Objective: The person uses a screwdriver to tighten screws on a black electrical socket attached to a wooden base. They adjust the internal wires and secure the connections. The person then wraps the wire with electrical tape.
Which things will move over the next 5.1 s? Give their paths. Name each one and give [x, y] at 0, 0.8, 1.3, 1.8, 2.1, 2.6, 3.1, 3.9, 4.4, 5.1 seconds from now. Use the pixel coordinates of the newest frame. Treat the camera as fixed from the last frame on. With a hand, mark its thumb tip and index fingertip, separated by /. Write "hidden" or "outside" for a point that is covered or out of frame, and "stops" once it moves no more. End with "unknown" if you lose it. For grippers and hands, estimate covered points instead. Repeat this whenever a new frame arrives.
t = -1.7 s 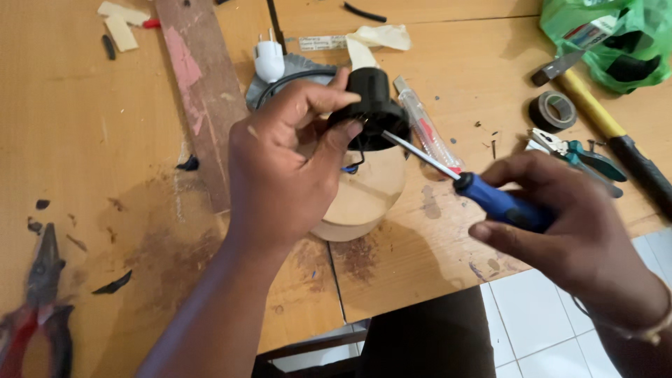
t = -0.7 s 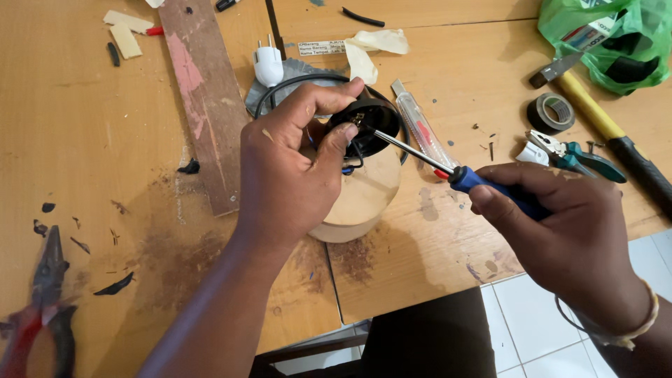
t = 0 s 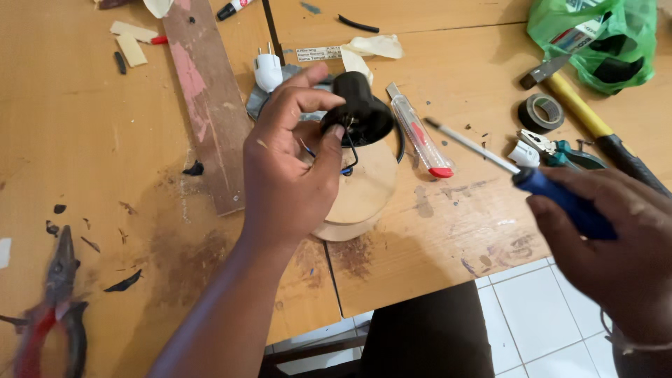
black lamp socket: [358, 109] [349, 103] [356, 110] [351, 115] [352, 117] [353, 117] [363, 118] [363, 124] [360, 122] [357, 117]
blue-handled screwdriver: [527, 178] [465, 153] [473, 158] stops
thin blue wire: [345, 172] [345, 172] [345, 172] hidden hidden hidden hidden hidden hidden [361, 169]
left hand: [335, 127]/[339, 105] [333, 139]/[328, 70] [336, 149]/[336, 72] [332, 148]/[333, 86] [331, 149]/[339, 93] [334, 147]/[339, 93] [370, 158]/[329, 71] [376, 159]/[336, 79] [371, 152]/[333, 83] [329, 132]/[334, 89]
right hand: [527, 194]/[539, 170] [474, 164]/[482, 152] [463, 153]/[474, 149] [352, 158]/[357, 158] [357, 160]/[360, 168] [358, 159]/[361, 167] [367, 150]/[373, 165] [369, 149]/[377, 157] [373, 157]/[382, 155] [357, 174]/[364, 172]

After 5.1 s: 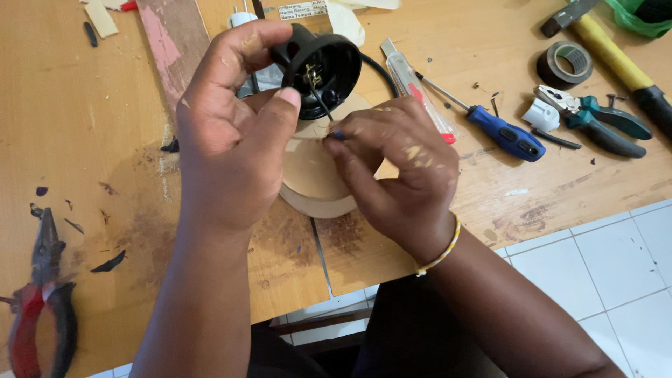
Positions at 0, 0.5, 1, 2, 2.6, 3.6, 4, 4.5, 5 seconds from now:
black lamp socket: [320, 71] [320, 63] [324, 62] [318, 55] [327, 60] [318, 64] [327, 75] [341, 75] [343, 77]
thin blue wire: [338, 135] [355, 97] [351, 100] [360, 126] [363, 123] [359, 127] [360, 118] [352, 110] hidden
left hand: [289, 92]/[290, 38] [300, 119]/[304, 27] [308, 113]/[317, 52] [352, 128]/[364, 89] [356, 126]/[368, 108] [350, 110]/[351, 122] [313, 113]/[329, 68] [319, 114]/[328, 70] [322, 119]/[335, 71]
right hand: [328, 140]/[334, 137] [362, 105]/[356, 80] [356, 112]/[355, 103] [356, 136]/[370, 121] [367, 133]/[369, 118] [366, 133]/[366, 123] [364, 124]/[373, 117] [363, 120]/[361, 116] [361, 118]/[362, 117]

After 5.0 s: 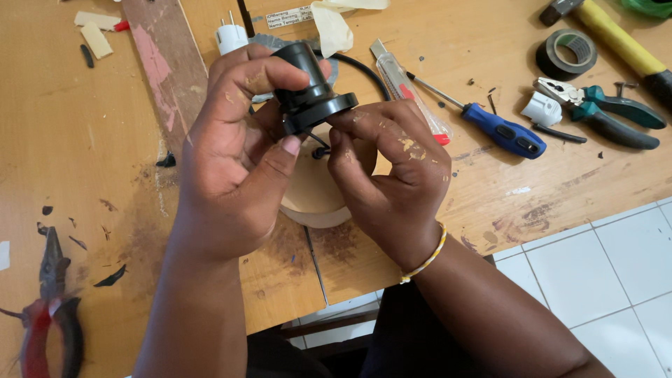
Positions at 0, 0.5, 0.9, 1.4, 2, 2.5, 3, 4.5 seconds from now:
black lamp socket: [310, 89] [311, 90] [313, 90] [313, 92] [316, 94] [324, 90] [326, 88] [323, 98]
left hand: [293, 132]/[301, 84] [296, 134]/[303, 83] [293, 138]/[306, 83] [279, 150]/[310, 72] [295, 137]/[309, 57] [312, 132]/[310, 57] [314, 134]/[315, 69] [314, 144]/[311, 87]
right hand: [339, 127]/[339, 127] [343, 126]/[338, 125] [340, 127]/[338, 125] [342, 124]/[325, 115] [338, 122]/[333, 113] [334, 134]/[345, 128] [333, 143]/[341, 120] [350, 161]/[341, 132]

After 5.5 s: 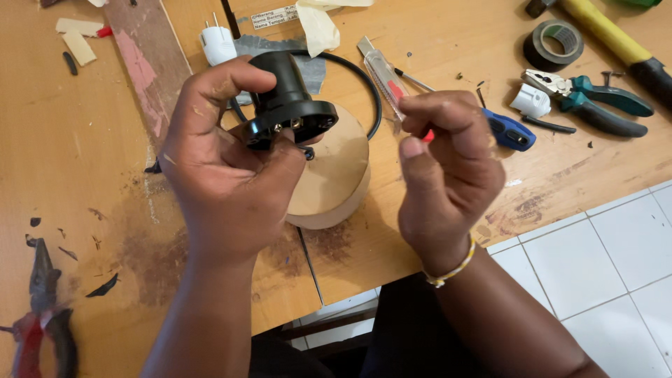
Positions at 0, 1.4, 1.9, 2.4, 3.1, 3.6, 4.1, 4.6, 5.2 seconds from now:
black lamp socket: [288, 100] [281, 104] [266, 105] [271, 103] [269, 123] [282, 127] [290, 109] stops
blue-handled screwdriver: [472, 111] [461, 109] [580, 82] [518, 133] [456, 59] [451, 64] [507, 46] [532, 174] [496, 331]
thin blue wire: hidden [304, 158] [296, 161] [298, 162] [294, 164] [300, 163] [301, 153] [299, 144] [299, 144]
left hand: [285, 139]/[267, 88] [267, 144]/[266, 88] [260, 132]/[246, 85] [268, 137]/[254, 85] [263, 145]/[264, 88] [279, 140]/[299, 86] [306, 102]/[295, 67] [367, 256]/[355, 236] outside
right hand: [410, 141]/[407, 110] [479, 137]/[499, 110] [577, 127]/[595, 112] [526, 168]/[526, 144] [459, 81]/[469, 89] [463, 91]/[469, 90] [484, 83]/[479, 83] [487, 227]/[471, 211] outside/[436, 352]

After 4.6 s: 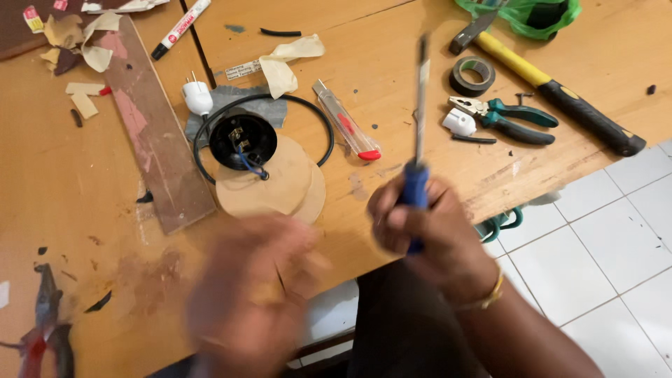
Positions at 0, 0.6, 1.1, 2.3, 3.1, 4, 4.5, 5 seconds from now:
blue-handled screwdriver: [416, 172] [388, 278] [422, 365] [394, 332] [346, 278] [386, 280] [389, 306] [388, 312]
small brass screw: hidden hidden [290, 352] [275, 342] hidden hidden [315, 269] [310, 280]
left hand: [288, 237]/[280, 223] [344, 354]/[346, 345] [281, 364]/[294, 344] [266, 347]/[280, 333] [278, 247]/[282, 230] [288, 273]/[306, 252] [305, 276]/[308, 272] [299, 274]/[306, 279]
right hand: [392, 216]/[388, 207] [362, 336]/[361, 318] outside/[404, 334] [392, 355]/[373, 317] [348, 294]/[339, 285] [394, 295]/[386, 278] [394, 324]/[390, 294] [396, 331]/[385, 302]

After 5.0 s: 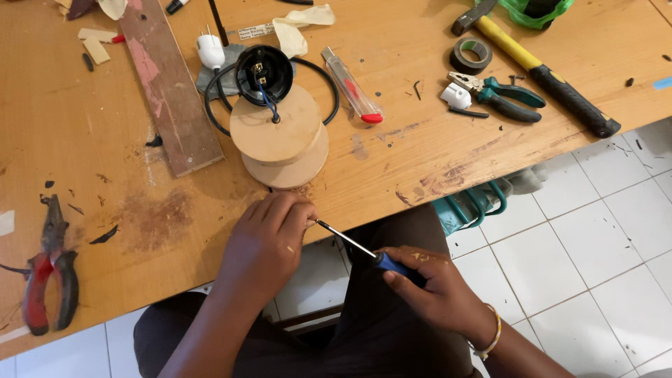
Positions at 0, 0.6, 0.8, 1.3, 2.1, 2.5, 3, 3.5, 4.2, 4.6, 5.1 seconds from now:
black lamp socket: [264, 75] [264, 75] [264, 75] [264, 75] [267, 77] [259, 86] [251, 87] [256, 88] [254, 89] [255, 88] [260, 89]
blue-handled screwdriver: [381, 259] [372, 257] [365, 254] [368, 257] [394, 178] [371, 167] [367, 163] [337, 148] [378, 171] [368, 166] [355, 152]
thin blue wire: [268, 102] [268, 102] [268, 102] [268, 102] [268, 102] [268, 106] [265, 111] [270, 109] [270, 109] [279, 122] [279, 121]
small brass screw: [313, 219] hidden hidden hidden [337, 108] [309, 98] [301, 93] [281, 62] [312, 121] [293, 123] [276, 111]
left hand: [303, 213]/[309, 218] [315, 194]/[320, 200] [294, 200]/[312, 214] [312, 218]/[344, 205] [268, 95]/[273, 44] [251, 98]/[266, 60] [250, 101]/[246, 69] [259, 114]/[246, 73] [277, 113]/[237, 82] [264, 107]/[235, 80] [267, 109]/[244, 84]
right hand: [388, 274]/[379, 252] [375, 272]/[366, 253] [370, 269]/[358, 248] [371, 273]/[360, 249] [400, 196]/[389, 178] [379, 182]/[367, 173] [369, 182]/[364, 165] [332, 168]/[339, 152] [376, 185]/[381, 166] [368, 179]/[367, 160] [357, 168]/[354, 136]

